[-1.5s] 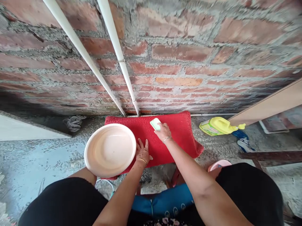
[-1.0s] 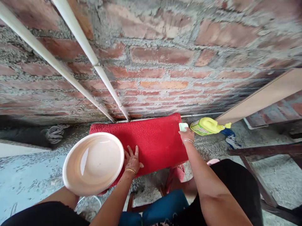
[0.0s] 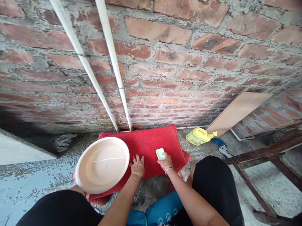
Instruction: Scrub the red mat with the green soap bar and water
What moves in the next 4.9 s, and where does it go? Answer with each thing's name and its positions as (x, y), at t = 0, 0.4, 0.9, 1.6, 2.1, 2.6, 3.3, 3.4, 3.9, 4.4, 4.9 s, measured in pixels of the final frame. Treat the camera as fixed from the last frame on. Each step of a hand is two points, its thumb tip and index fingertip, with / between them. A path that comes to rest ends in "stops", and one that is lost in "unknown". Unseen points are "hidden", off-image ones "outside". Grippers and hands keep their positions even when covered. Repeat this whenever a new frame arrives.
pale green soap bar: (160, 154) (161, 155) (161, 156) (138, 133) (179, 130) (157, 132) (176, 137) (182, 137) (181, 140) (150, 142) (166, 140)
right hand: (158, 161)/(162, 154) (159, 162)/(162, 155) (158, 163)/(162, 156) (138, 138)/(140, 133) (173, 133)/(178, 130) (158, 138)/(160, 133) (173, 142)/(176, 137) (177, 141)/(181, 138) (176, 144)/(179, 141) (153, 149)/(152, 143) (167, 147)/(168, 142)

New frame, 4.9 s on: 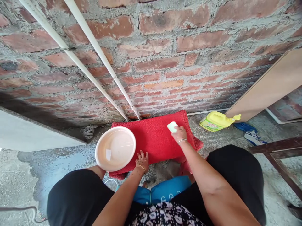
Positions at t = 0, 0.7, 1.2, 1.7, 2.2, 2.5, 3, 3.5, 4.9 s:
pale green soap bar: (173, 127) (180, 129) (185, 133) (160, 139) (170, 140) (176, 141) (178, 145) (187, 150) (192, 161)
left hand: (148, 168)/(147, 153) (148, 168)/(147, 153) (149, 164)/(147, 153) (149, 158)/(149, 150) (150, 157)/(149, 148) (148, 155)/(148, 149) (147, 154)/(148, 149) stops
right hand: (173, 134)/(175, 129) (180, 136)/(182, 130) (188, 139)/(188, 132) (166, 146)/(163, 137) (173, 147)/(171, 137) (182, 147)/(176, 138) (185, 150)/(178, 140) (194, 155)/(189, 147) (202, 168)/(196, 160)

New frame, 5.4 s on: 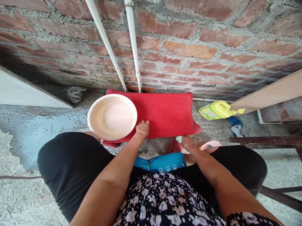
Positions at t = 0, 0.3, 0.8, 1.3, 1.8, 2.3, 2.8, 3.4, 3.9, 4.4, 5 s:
pale green soap bar: (179, 139) (180, 142) (149, 112) (147, 109) (144, 105) (161, 116) (162, 117) (164, 116) (165, 120) (157, 123) (145, 119)
left hand: (146, 126)/(147, 124) (147, 128)/(147, 124) (146, 138)/(144, 122) (146, 137)/(144, 121) (145, 137)/(144, 121) (146, 137)/(144, 121) (145, 137)/(144, 121) (146, 133)/(144, 128) (145, 136)/(143, 132) (141, 138)/(140, 135) unknown
right hand: (181, 143)/(182, 139) (185, 147)/(183, 142) (150, 119)/(151, 108) unknown

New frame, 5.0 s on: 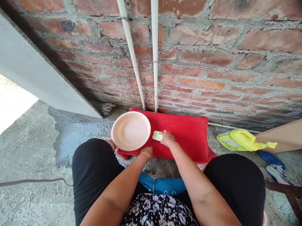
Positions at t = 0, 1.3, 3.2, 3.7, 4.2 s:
pale green soap bar: (158, 136) (165, 132) (170, 146) (161, 150) (160, 153)
right hand: (162, 141)/(160, 135) (169, 138)/(166, 131) (176, 153)/(172, 145) (167, 156)/(163, 147) (166, 158)/(163, 151)

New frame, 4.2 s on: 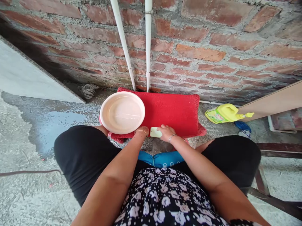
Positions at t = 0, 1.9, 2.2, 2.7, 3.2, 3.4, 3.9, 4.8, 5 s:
pale green soap bar: (156, 132) (155, 120) (146, 122) (147, 122) (180, 122) (179, 120) (171, 116) (170, 119) (191, 119)
right hand: (162, 137)/(158, 131) (159, 126)/(158, 119) (151, 126)/(148, 121) (152, 126)/(149, 121) (185, 129)/(184, 123) (182, 126)/(182, 120) (173, 122)/(174, 116) (172, 125)/(173, 119) (185, 123)/(189, 120)

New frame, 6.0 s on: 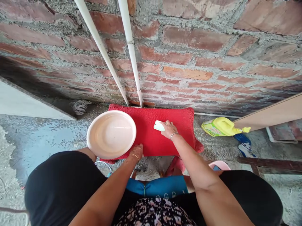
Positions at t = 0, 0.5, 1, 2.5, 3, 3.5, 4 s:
pale green soap bar: (159, 126) (168, 120) (158, 111) (142, 120) (180, 125) (152, 119) (154, 118)
right hand: (163, 132)/(160, 123) (169, 126)/(170, 118) (159, 117)/(160, 110) (142, 125)/(145, 118) (175, 126)/(182, 125) (151, 125)/(154, 119) (151, 122)/(155, 118)

